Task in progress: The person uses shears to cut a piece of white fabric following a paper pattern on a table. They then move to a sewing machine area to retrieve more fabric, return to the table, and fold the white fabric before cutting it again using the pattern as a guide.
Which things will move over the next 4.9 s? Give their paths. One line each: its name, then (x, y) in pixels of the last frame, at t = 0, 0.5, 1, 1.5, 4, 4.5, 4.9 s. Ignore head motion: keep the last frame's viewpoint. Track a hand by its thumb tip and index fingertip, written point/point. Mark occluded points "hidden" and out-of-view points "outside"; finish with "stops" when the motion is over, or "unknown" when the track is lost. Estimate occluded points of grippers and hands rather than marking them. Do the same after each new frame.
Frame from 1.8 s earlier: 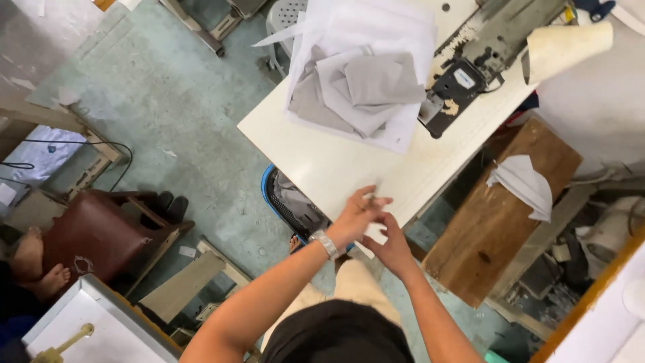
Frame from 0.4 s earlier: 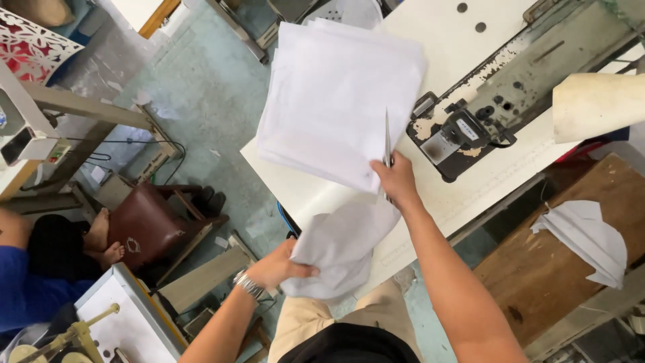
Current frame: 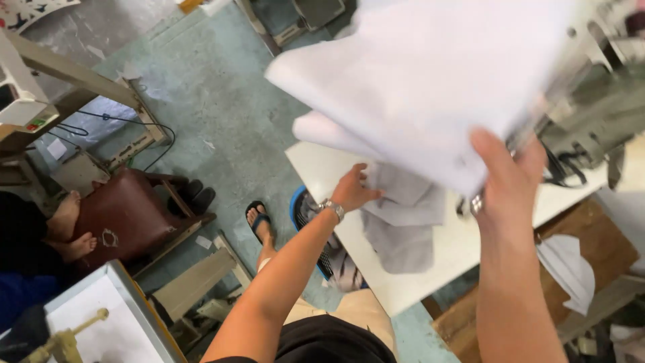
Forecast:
large white fabric: (423, 81) (196, 101) outside outside outside outside outside
metal tailor's shears: (504, 164) (270, 184) (170, 84) outside outside stops
pile of grey fabric pieces: (403, 214) (352, 156) hidden hidden hidden hidden hidden
left hand: (384, 201)/(364, 173) (185, 141)/(208, 134) (38, 35)/(44, 21) outside outside outside outside
right hand: (463, 136)/(482, 110) (258, 191)/(280, 181) (177, 101)/(186, 118) outside outside outside outside

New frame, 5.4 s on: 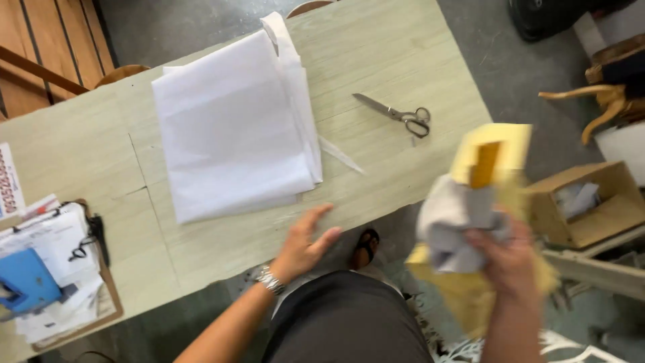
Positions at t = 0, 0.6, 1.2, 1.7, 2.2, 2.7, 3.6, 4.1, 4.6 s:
large white fabric: (238, 126) (238, 126) (238, 126) (232, 113) (211, 142) (237, 125) (195, 144) (200, 140) (222, 133)
metal tailor's shears: (397, 115) (397, 115) (397, 115) (397, 115) (383, 112) (414, 112) stops
bundle of grey cloth, yellow pattern and ruler: (474, 222) (198, 268) outside (28, 248) stops
left hand: (337, 232)/(333, 208) (223, 231)/(208, 221) (46, 239)/outside (258, 179)/(257, 174) (123, 191)/(108, 200) (304, 202)/(276, 168) (57, 190)/(3, 177) (291, 121)/(283, 109) (99, 205)/(101, 203)
right hand: (471, 234)/(482, 214) (211, 256)/(223, 226) (305, 156)/(310, 145) (343, 136)/(349, 137) (386, 122)/(392, 112) (345, 103)/(363, 83) (342, 147)/(356, 129) (308, 135)/(313, 112) (295, 168)/(303, 166)

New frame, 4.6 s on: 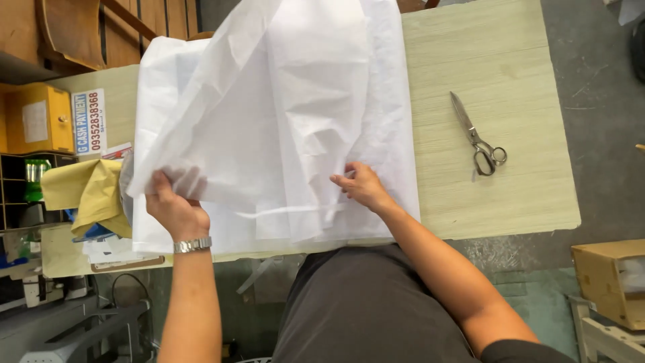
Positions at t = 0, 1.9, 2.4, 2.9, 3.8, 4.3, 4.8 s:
large white fabric: (277, 131) (419, 128) (366, 99) outside (354, 150) (359, 123) (359, 116)
left hand: (159, 173)/(161, 170) (453, 211)/(468, 154) (300, 206)/(310, 185) outside (156, 257)/(162, 250) (173, 141)/(171, 147) (321, 171)/(312, 166)
right hand: (337, 174)/(345, 172) outside unknown

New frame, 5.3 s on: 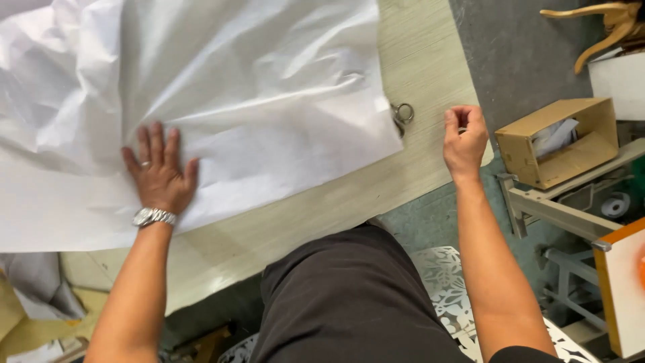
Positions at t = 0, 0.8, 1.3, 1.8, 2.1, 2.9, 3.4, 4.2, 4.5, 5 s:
large white fabric: (202, 116) (190, 129) (179, 122) (184, 133) (178, 143) (181, 157) (196, 152) (206, 147) (200, 133) (196, 123)
left hand: (197, 159)/(176, 128) (201, 181)/(185, 177) (224, 166)/(215, 148) (257, 201)/(238, 166) (203, 185)/(184, 161) (98, 314)/(77, 315) (87, 205)/(53, 213) (223, 180)/(213, 164) (217, 166)/(212, 163) (226, 161)/(211, 160)
right hand: (451, 109)/(454, 112) (344, 173)/(348, 130) (355, 130)/(381, 129) (311, 173)/(318, 143) (312, 183)/(322, 146) (336, 178)/(343, 142) (339, 184)/(348, 150) (350, 176)/(373, 146) (377, 164)/(392, 164) (391, 176)/(401, 163)

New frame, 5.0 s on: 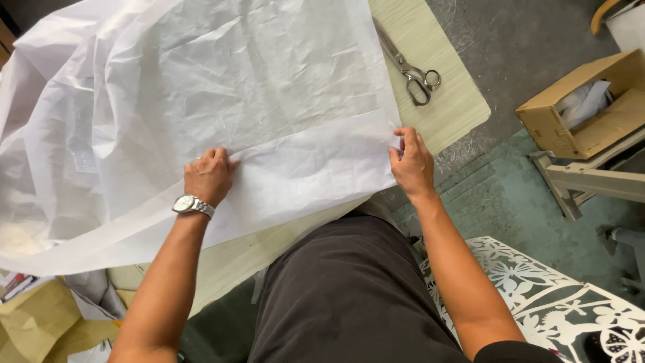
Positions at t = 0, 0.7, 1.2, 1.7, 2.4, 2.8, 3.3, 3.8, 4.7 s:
large white fabric: (202, 126) (213, 139) (205, 136) (188, 153) (167, 160) (180, 151) (191, 145) (187, 150) (191, 153)
left hand: (235, 162)/(222, 163) (333, 189)/(333, 161) (216, 186)/(197, 157) (214, 210)/(195, 180) (191, 210)/(152, 193) (209, 189)/(194, 161) (278, 201)/(255, 172) (231, 170)/(197, 144) (303, 184)/(285, 154)
right hand: (390, 150)/(397, 134) (370, 151)/(369, 135) (328, 164)/(339, 126) (349, 143)/(341, 116) (227, 160)/(218, 129) (320, 137)/(329, 108) (333, 103)/(349, 95) (337, 115)/(343, 84) (341, 108)/(348, 86)

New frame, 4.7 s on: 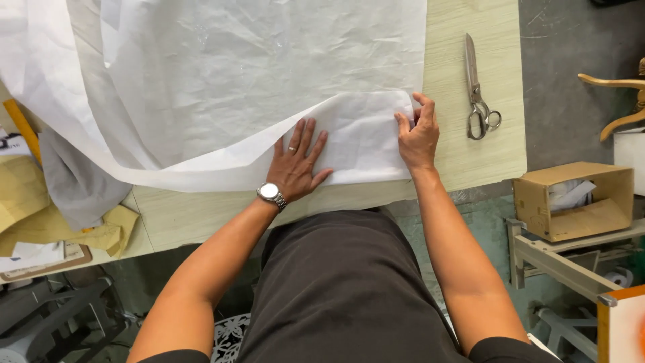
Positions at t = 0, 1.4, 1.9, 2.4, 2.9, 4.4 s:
large white fabric: (237, 91) (228, 85) (238, 86) (239, 79) (231, 81) (238, 77)
left hand: (332, 168)/(326, 132) (301, 167)/(294, 132) (280, 141)/(263, 113) (256, 108)/(253, 105) (257, 109)/(253, 112) (266, 156)/(248, 119)
right hand: (398, 113)/(415, 95) (385, 107)/(387, 104) (377, 112)/(382, 102) (379, 113)/(386, 100) (393, 107)/(402, 79) (352, 149)/(381, 113)

